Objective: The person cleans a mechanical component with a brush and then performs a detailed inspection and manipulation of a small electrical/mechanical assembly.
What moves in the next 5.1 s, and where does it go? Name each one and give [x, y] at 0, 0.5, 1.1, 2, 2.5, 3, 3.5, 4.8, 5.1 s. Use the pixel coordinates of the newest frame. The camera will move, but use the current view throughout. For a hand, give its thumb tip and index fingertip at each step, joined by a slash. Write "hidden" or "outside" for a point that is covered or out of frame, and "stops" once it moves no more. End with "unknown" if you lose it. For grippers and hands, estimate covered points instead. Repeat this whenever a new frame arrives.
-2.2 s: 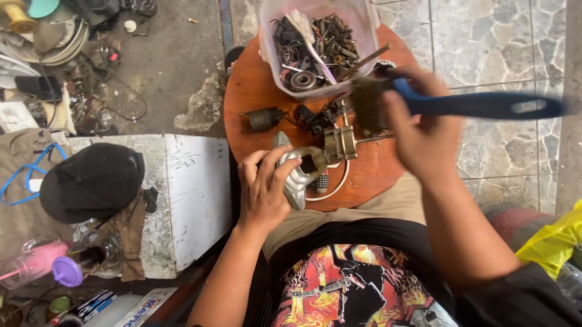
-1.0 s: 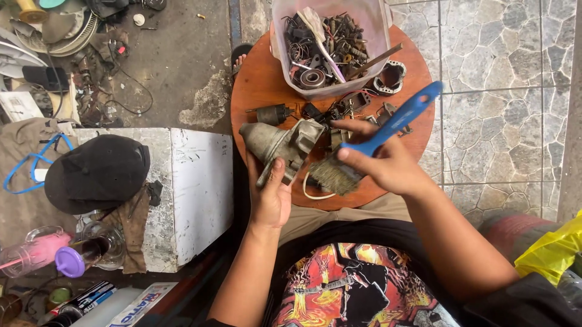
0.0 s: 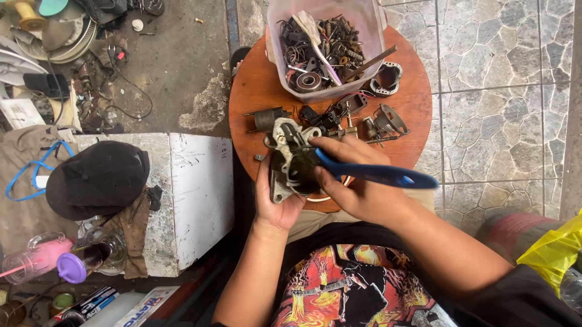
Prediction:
blue-handled paintbrush: [359, 172] [365, 170] [431, 135] [407, 150] [393, 149] [388, 155] [316, 143] [313, 132] [313, 132]
silver starter motor housing: [289, 159] [288, 156] [278, 140] [296, 135] stops
left hand: [269, 146]/[294, 141] [262, 149]/[285, 137] [284, 137]/[247, 133] [295, 143]/[280, 135] [288, 161]/[280, 157] [287, 161]/[281, 162] [275, 160]/[275, 160] [323, 175]/[322, 170] [320, 175]/[320, 173]
right hand: [317, 170]/[311, 142] [315, 161]/[309, 134] [382, 132]/[387, 109] [367, 150]/[370, 126] [356, 146]/[357, 123] [351, 155]/[351, 131] [311, 154]/[306, 127] [328, 176]/[329, 169] [324, 174]/[325, 170]

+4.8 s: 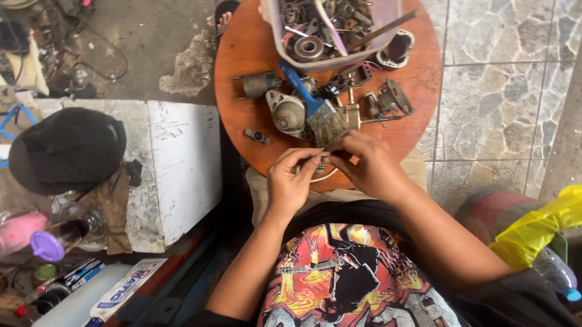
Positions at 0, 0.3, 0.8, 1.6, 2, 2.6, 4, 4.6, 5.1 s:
black brush-holder assembly with wires: [331, 88] [331, 88] [331, 88] [337, 88] [346, 100] [310, 148] [311, 181] [314, 189] [307, 194]
left hand: [321, 156]/[320, 150] [318, 156]/[317, 154] [318, 161]/[313, 148] [305, 170]/[300, 157] [302, 159]/[297, 142] [302, 160]/[287, 132] [305, 188]/[297, 153] [316, 205]/[312, 172] [339, 213]/[313, 181]
right hand: [326, 158]/[328, 150] [323, 156]/[324, 152] [360, 98]/[357, 89] [348, 99]/[352, 81] [360, 118]/[359, 99] [331, 167]/[331, 138] [326, 202]/[331, 171] [331, 204]/[332, 178] [327, 204]/[324, 187]

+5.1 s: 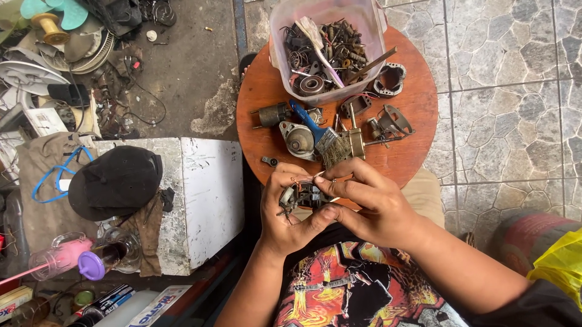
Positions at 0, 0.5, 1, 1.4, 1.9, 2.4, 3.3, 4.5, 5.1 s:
black brush-holder assembly with wires: [305, 195] [290, 194] [293, 193] [289, 190] [295, 193] [301, 195] [309, 187] [308, 190] [309, 191]
left hand: [330, 208]/[308, 183] [314, 195]/[298, 188] [311, 188]/[301, 190] [313, 191]/[301, 186] [320, 195]/[299, 186] [323, 199]/[308, 188] [308, 196]/[308, 171] [300, 185]/[305, 175] [297, 183]/[307, 175]
right hand: [321, 202]/[316, 186] [318, 209]/[306, 181] [305, 185]/[307, 180] [317, 194]/[315, 179] [314, 204]/[312, 183] [319, 206]/[316, 185] [322, 199]/[318, 174] [314, 201]/[313, 181] [310, 201]/[311, 181]

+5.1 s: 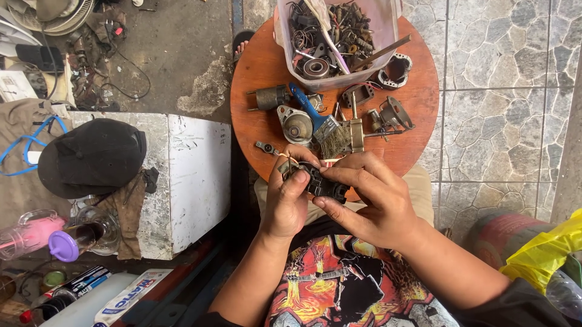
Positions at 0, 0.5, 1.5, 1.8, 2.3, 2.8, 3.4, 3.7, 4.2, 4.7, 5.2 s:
black brush-holder assembly with wires: [316, 182] [314, 180] [310, 172] [312, 169] [314, 172] [314, 174] [302, 167] [305, 165] stops
left hand: [305, 172]/[313, 164] [300, 176]/[312, 161] [339, 184]/[316, 155] [337, 184]/[314, 155] [340, 186]/[321, 162] [337, 192]/[323, 171] [319, 176]/[314, 153] [313, 172]/[311, 147] [316, 178]/[313, 145] [326, 183]/[318, 151] [318, 175]/[310, 149]
right hand: [318, 192]/[321, 171] [325, 185]/[324, 166] [336, 163]/[336, 151] [334, 161]/[335, 156] [336, 154]/[338, 151] [334, 158]/[337, 157] [327, 182]/[326, 145] [325, 176]/[323, 149] [327, 181]/[326, 158] [332, 175]/[330, 152] [336, 169]/[335, 148]

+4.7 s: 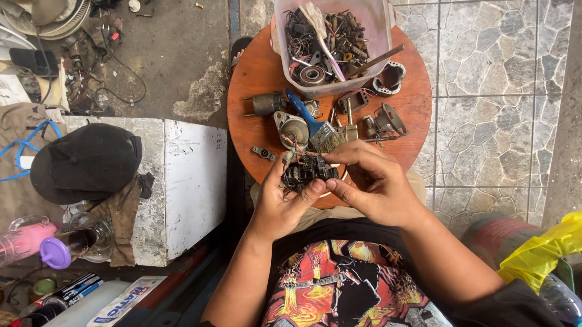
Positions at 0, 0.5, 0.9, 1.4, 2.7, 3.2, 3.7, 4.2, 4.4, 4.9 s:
black brush-holder assembly with wires: [308, 171] [306, 168] [309, 169] [315, 172] [308, 159] [313, 154] [311, 152] [307, 155] [306, 155] [309, 148]
left hand: [324, 187]/[316, 156] [316, 180]/[308, 154] [324, 182]/[312, 156] [323, 176]/[317, 154] [317, 167]/[305, 144] [320, 166]/[308, 142] [305, 162]/[301, 137] [302, 162]/[301, 142] [300, 164]/[300, 146] [308, 155]/[300, 137]
right hand: [330, 180]/[327, 156] [334, 173]/[332, 152] [333, 165]/[336, 155] [343, 157]/[346, 160] [339, 174]/[329, 156] [334, 171]/[330, 153] [331, 165]/[332, 149] [328, 164]/[332, 149] [329, 164]/[335, 150] [333, 156]/[329, 156]

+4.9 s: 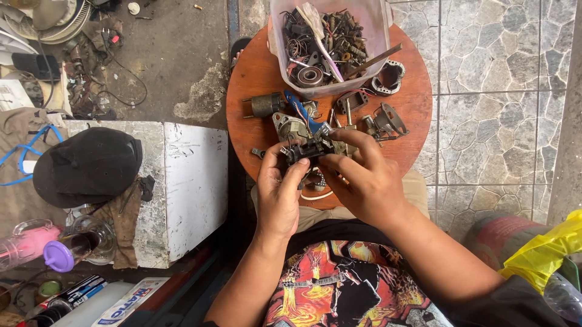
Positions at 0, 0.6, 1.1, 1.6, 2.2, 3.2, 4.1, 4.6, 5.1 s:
black brush-holder assembly with wires: [306, 152] [304, 153] [306, 156] [307, 157] [305, 158] [307, 158] [308, 164] [304, 162] [309, 162]
left hand: [306, 159]/[298, 140] [304, 161]/[296, 143] [304, 164]/[290, 139] [307, 166]/[298, 142] [301, 165]/[295, 144] [307, 167]/[300, 145] [310, 175]/[303, 151] [297, 170]/[293, 147] [315, 179]/[298, 148]
right hand: [330, 160]/[326, 160] [328, 159]/[322, 158] [331, 149]/[323, 143] [323, 163]/[324, 156] [326, 166]/[315, 161] [327, 161]/[325, 148] [329, 163]/[326, 149] [325, 177]/[326, 143] [329, 175]/[330, 145]

